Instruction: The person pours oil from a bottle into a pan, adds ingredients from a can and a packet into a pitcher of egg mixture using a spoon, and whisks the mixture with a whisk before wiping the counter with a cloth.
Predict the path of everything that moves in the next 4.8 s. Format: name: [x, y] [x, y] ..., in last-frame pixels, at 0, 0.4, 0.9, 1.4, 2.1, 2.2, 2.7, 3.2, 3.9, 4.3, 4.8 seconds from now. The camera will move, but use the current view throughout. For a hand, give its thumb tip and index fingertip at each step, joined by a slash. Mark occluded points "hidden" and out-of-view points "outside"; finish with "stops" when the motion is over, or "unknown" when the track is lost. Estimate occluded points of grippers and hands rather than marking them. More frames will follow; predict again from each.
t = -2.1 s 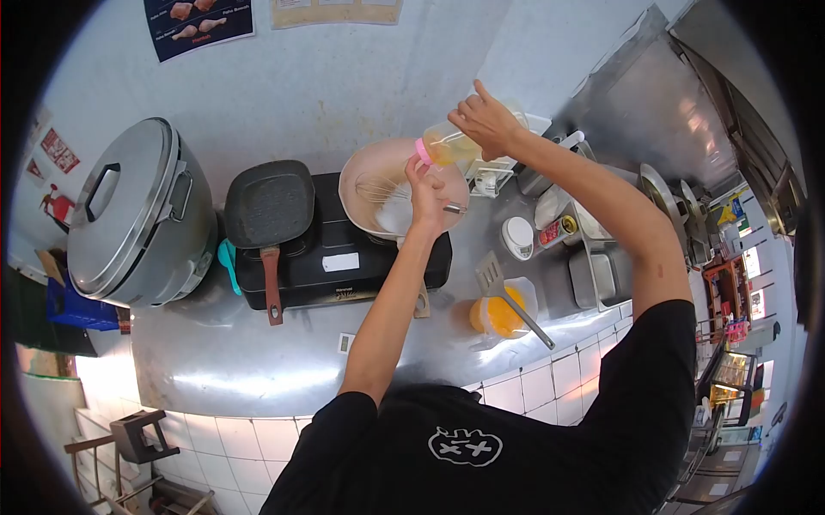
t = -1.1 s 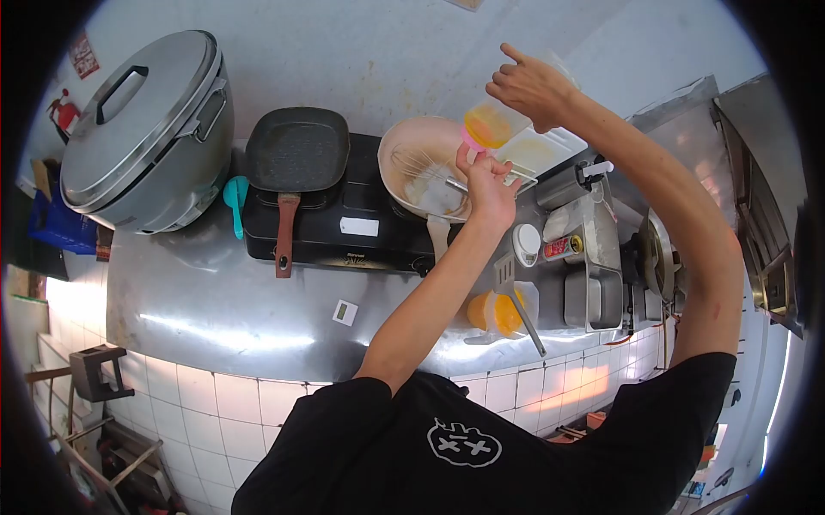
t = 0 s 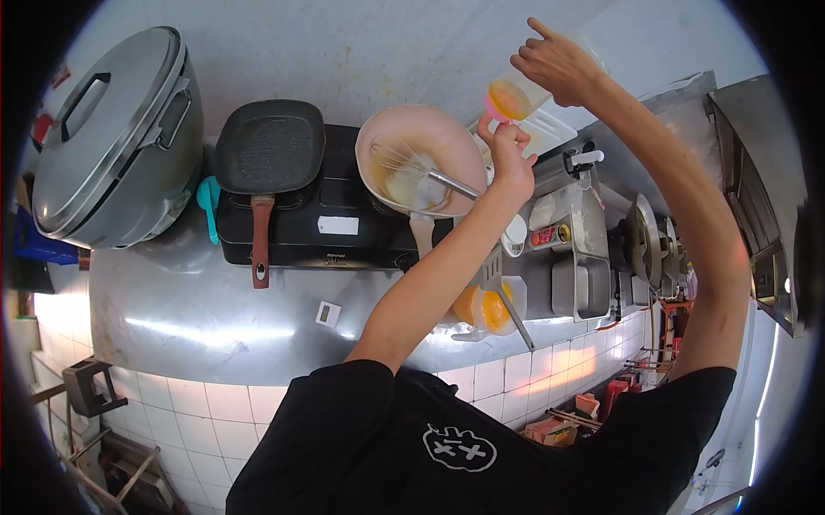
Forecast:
clear oil bottle with pink cap: [522, 91] [529, 104] [526, 99] [523, 92] [525, 104] [521, 108] [498, 146] [520, 155] [503, 162] [484, 179] [541, 186]
left hand: [526, 135]/[493, 114] [534, 146]/[505, 127] [526, 134]/[500, 121] [523, 125]/[495, 112] [520, 133]/[493, 120] [514, 139]/[486, 125] [492, 177]/[471, 166] [511, 198]/[486, 175] [449, 164]/[455, 160] [422, 152]/[426, 153] [441, 185]/[449, 167]
right hand: [560, 81]/[534, 63] [566, 92]/[539, 74] [568, 94]/[538, 68] [569, 90]/[536, 59] [575, 103]/[548, 75] [570, 107]/[543, 79] [547, 139]/[518, 113] [565, 154]/[541, 124] [492, 177]/[492, 162] [488, 189]/[491, 163] [520, 215]/[547, 187]

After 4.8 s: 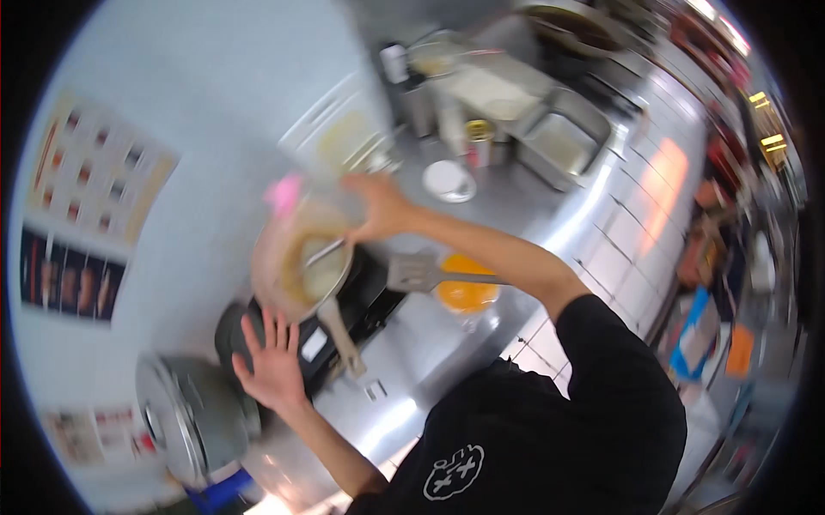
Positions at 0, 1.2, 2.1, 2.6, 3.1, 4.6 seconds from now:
clear oil bottle with pink cap: [322, 206] [396, 180] stops
gray slotted spatula: [445, 276] [445, 276] [445, 276] [445, 276] [445, 276] [566, 252]
orange cloth: [740, 355] [740, 355] [747, 373] [733, 346] hidden [722, 400]
left hand: [234, 354]/[245, 316] [467, 410]/[511, 393] [738, 384]/[742, 373] [717, 352]/[720, 348] [691, 454]/[688, 454] [457, 305]/[458, 308]
right hand: [348, 236]/[344, 181] [651, 374]/[647, 370] [582, 491]/[579, 489] [591, 457]/[582, 455] [597, 422]/[591, 417] [570, 306]/[577, 321]

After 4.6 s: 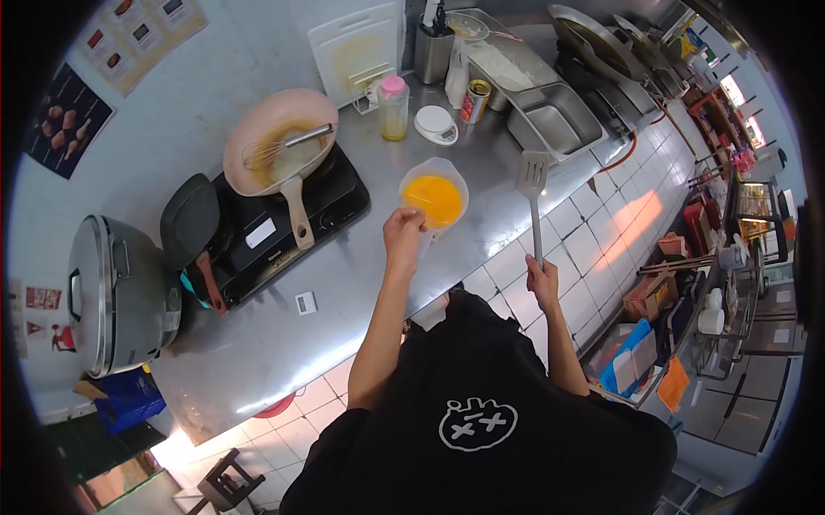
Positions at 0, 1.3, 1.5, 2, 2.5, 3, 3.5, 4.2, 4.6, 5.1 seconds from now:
gray slotted spatula: [534, 210] [471, 97] [348, 94] [320, 123] stops
metal whisk: [286, 143] [286, 143] [286, 143] [286, 143] [283, 147] [307, 129] [433, 134] [452, 199] stops
red and yellow can: [474, 102] [474, 102] [474, 102] [474, 102] [474, 102] [474, 102] [474, 102] [474, 102] [475, 100] [484, 137]
round metal can lid: [480, 88] [480, 88] [480, 88] [480, 88] [480, 88] [480, 88] [480, 88] [480, 88] [480, 87] [484, 130]
clear plastic wrap: [415, 212] [389, 169] stops
left hand: [425, 210]/[424, 215] [391, 143]/[374, 143] [375, 182]/[367, 182] [343, 320]/[348, 316] [326, 303]/[330, 296] [347, 305]/[349, 300] [380, 280]/[383, 276] [406, 261]/[407, 259] [398, 272]/[397, 271] [468, 154]/[462, 148]
right hand: [529, 255]/[533, 272] [512, 142]/[514, 152] [395, 107]/[407, 108] [348, 127]/[355, 114] [309, 142]/[314, 132] [321, 137]/[335, 135] [469, 140]/[484, 152] [475, 189]/[480, 179] [472, 108]/[488, 102] [480, 146]/[489, 126]

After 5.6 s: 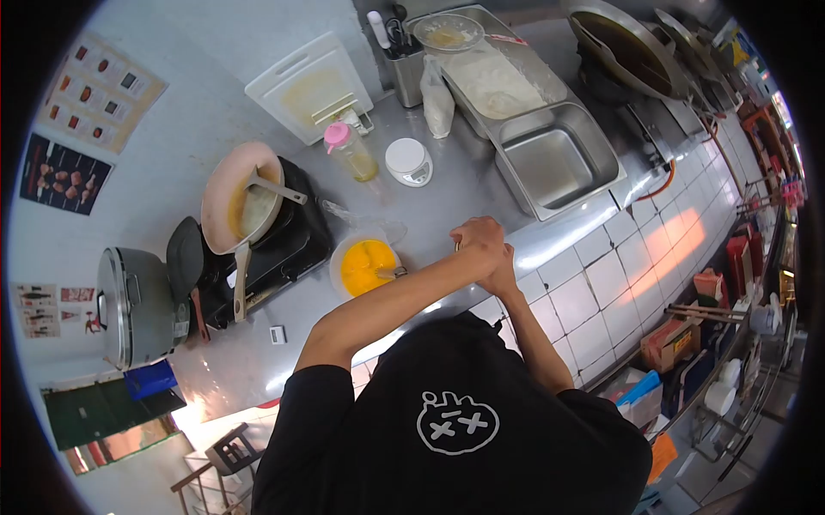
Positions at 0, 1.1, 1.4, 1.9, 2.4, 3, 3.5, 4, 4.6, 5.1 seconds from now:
red and yellow can: [464, 245] [487, 249] [488, 246] [448, 320] [367, 351] [335, 325] [324, 336] [335, 358] [335, 349] [333, 319]
black spoon: hidden hidden hidden [450, 318] [382, 332] [359, 256] [351, 276] [327, 362] [338, 334] [342, 282]
left hand: [490, 253]/[480, 241] [464, 260]/[444, 235] [505, 262]/[486, 229] [470, 329]/[452, 295] [388, 358]/[358, 336] [358, 331]/[329, 319] [346, 343]/[320, 329] [356, 370]/[328, 338] [350, 362]/[319, 337] [345, 335]/[314, 317]
right hand: [462, 266]/[469, 240] [491, 260]/[489, 252] [492, 252]/[496, 248] [451, 313]/[458, 309] [382, 322]/[388, 325] [376, 235]/[381, 245] [372, 275]/[369, 269] [349, 371]/[344, 366] [337, 326]/[344, 321] [347, 260]/[359, 270]

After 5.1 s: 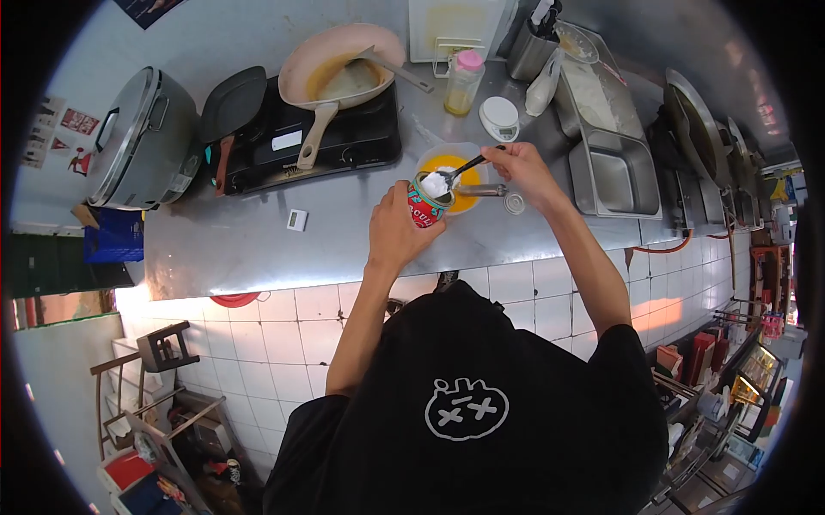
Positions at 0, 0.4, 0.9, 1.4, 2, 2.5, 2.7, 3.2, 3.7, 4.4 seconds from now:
red and yellow can: [428, 202] [409, 209] [412, 217] [541, 239] [554, 181] stops
black spoon: [464, 167] [467, 164] [489, 152] [558, 222] [570, 182] [573, 171] stops
left hand: [440, 220]/[411, 190] [428, 225]/[398, 203] [438, 234]/[410, 205] [546, 260]/[548, 218] [565, 231]/[561, 206] [483, 39]/[477, 45] [458, 52]/[451, 57] [451, 63]/[442, 60] [460, 55]/[454, 53] [456, 59]/[452, 59]
right hand: [484, 150]/[487, 164] [486, 166]/[482, 162] [523, 148]/[519, 149] [571, 217]/[577, 218] [579, 182]/[579, 182] [580, 174]/[582, 174] [582, 177]/[584, 177] [578, 177]/[580, 178] stops

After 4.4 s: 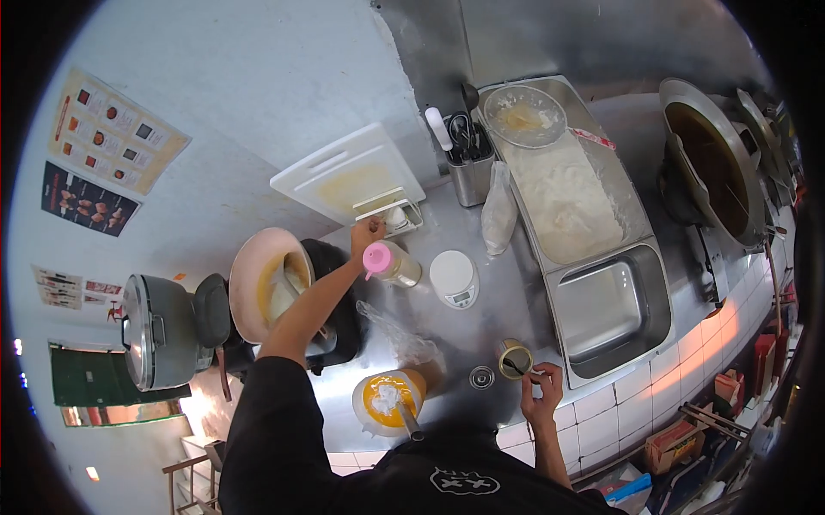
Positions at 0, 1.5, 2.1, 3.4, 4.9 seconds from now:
black spoon: [520, 370] [316, 427] [305, 447] [375, 429] [376, 431]
plastic packet of white powder: [384, 221] [329, 484] [283, 469] [324, 448] [326, 444]
left hand: [382, 224]/[379, 222] [310, 511]/[289, 497] [303, 485]/[304, 469] [329, 464]/[325, 447] [329, 457]/[324, 439]
right hand: [526, 377]/[529, 375] [356, 443]/[327, 443] [346, 471]/[343, 468] [388, 420]/[396, 425] [391, 422]/[399, 429]

